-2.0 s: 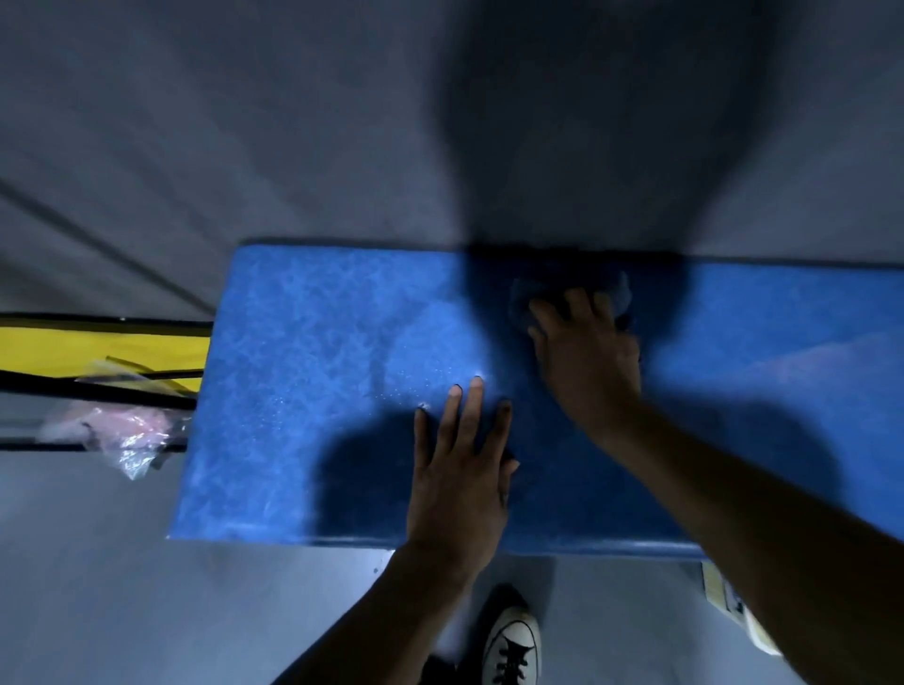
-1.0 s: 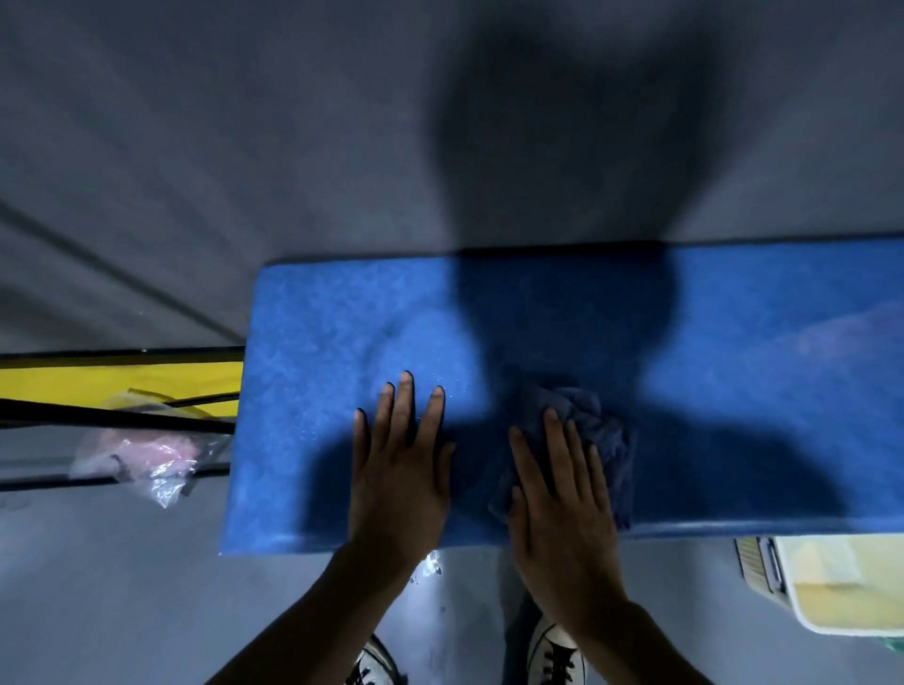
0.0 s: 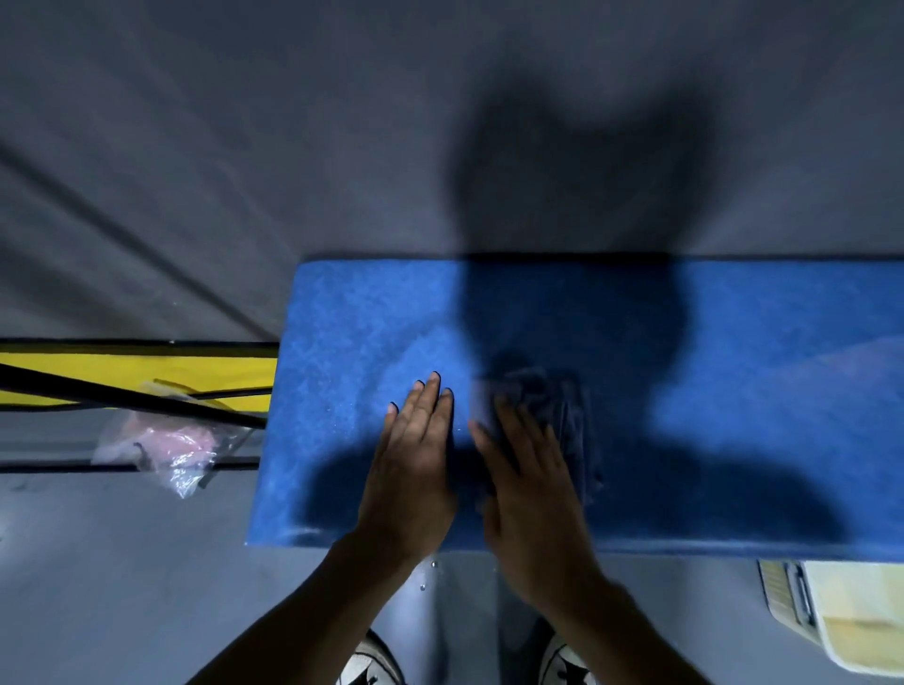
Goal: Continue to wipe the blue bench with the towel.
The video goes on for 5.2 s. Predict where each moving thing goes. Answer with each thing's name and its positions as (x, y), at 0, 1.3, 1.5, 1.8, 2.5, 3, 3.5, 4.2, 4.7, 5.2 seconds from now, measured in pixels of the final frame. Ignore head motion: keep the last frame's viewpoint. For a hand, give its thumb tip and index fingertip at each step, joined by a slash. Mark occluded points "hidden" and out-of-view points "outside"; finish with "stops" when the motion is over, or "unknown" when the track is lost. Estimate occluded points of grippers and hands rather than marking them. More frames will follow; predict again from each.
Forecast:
dark blue towel: (541, 428) (447, 314) (422, 413) (397, 490) (381, 318) (358, 322) (311, 429) (324, 285) (285, 473) (275, 570)
left hand: (427, 463)/(440, 393) (377, 438)/(379, 384) (312, 434)/(325, 384) (308, 437)/(319, 386) (308, 429)/(309, 370) (256, 408)/(268, 368) (226, 391)/(272, 403) (229, 402)/(272, 408) (229, 504)/(251, 494) (208, 594)/(242, 562)
right hand: (490, 496)/(479, 421) (414, 366)/(403, 317) (389, 477)/(370, 402) (345, 566)/(339, 492) (331, 370)/(331, 308) (329, 375)/(320, 300) (277, 482)/(269, 416) (292, 331)/(274, 304) (232, 544)/(227, 518) (277, 639)/(243, 568)

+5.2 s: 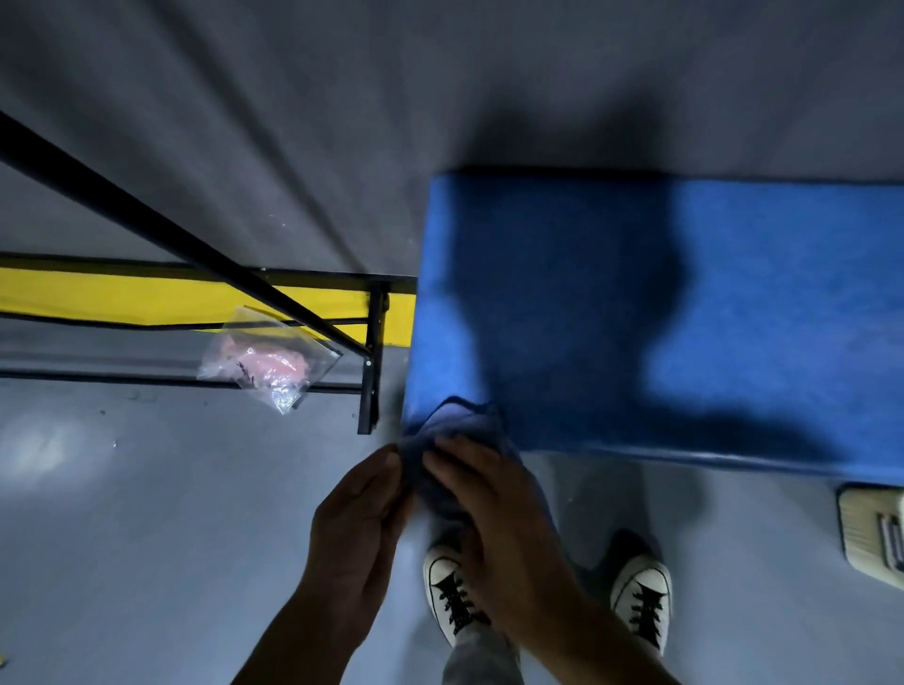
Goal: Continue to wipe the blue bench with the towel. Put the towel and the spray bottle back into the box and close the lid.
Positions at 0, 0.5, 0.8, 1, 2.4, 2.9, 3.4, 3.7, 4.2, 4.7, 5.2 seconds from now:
dark blue towel: (459, 455) (790, 526) outside outside (899, 526) stops
left hand: (397, 472)/(409, 451) (792, 505)/(789, 513) outside outside outside outside outside outside outside outside outside
right hand: (466, 512)/(431, 450) (891, 579)/(851, 489) outside outside outside outside outside outside outside outside outside

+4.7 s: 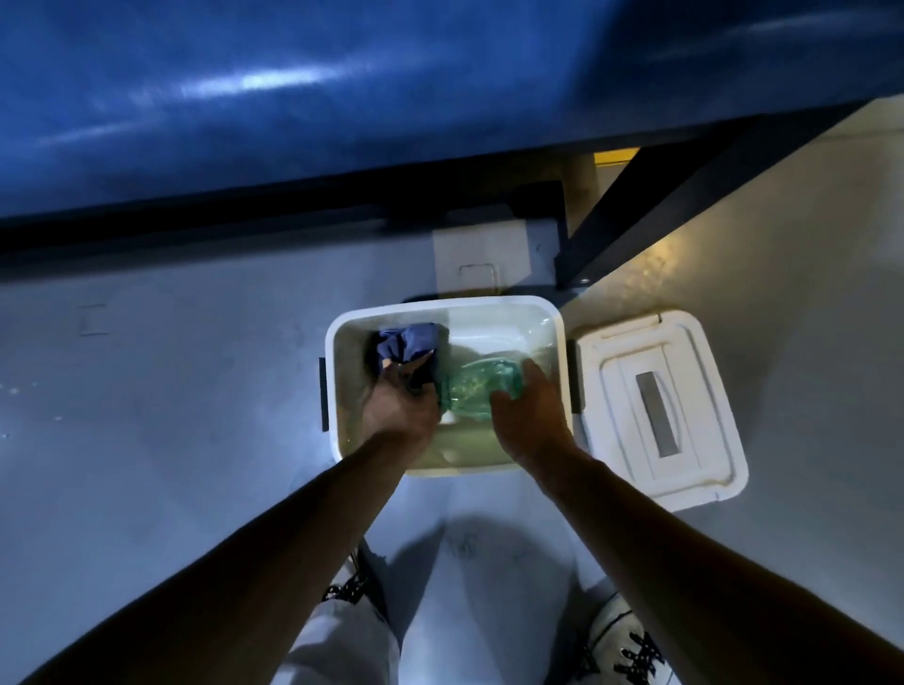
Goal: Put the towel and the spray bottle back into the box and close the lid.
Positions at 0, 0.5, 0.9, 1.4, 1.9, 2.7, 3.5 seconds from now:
green spray bottle: (476, 387) (463, 374) (463, 374) (463, 374) hidden hidden hidden
white plastic box lid: (660, 412) (660, 412) (670, 420) (701, 441) (689, 436) (451, 394) (448, 386)
left hand: (425, 381)/(422, 370) (674, 351)/(651, 342) (649, 363)/(624, 327) (657, 375)/(636, 345) (547, 397)/(537, 363) (357, 434)/(354, 403) (345, 372)/(314, 377)
right hand: (497, 392)/(503, 369) (724, 479)/(702, 485) (690, 497)/(686, 498) (741, 526)/(732, 522) (820, 529)/(802, 523) (568, 417)/(552, 405) (544, 365)/(590, 353)

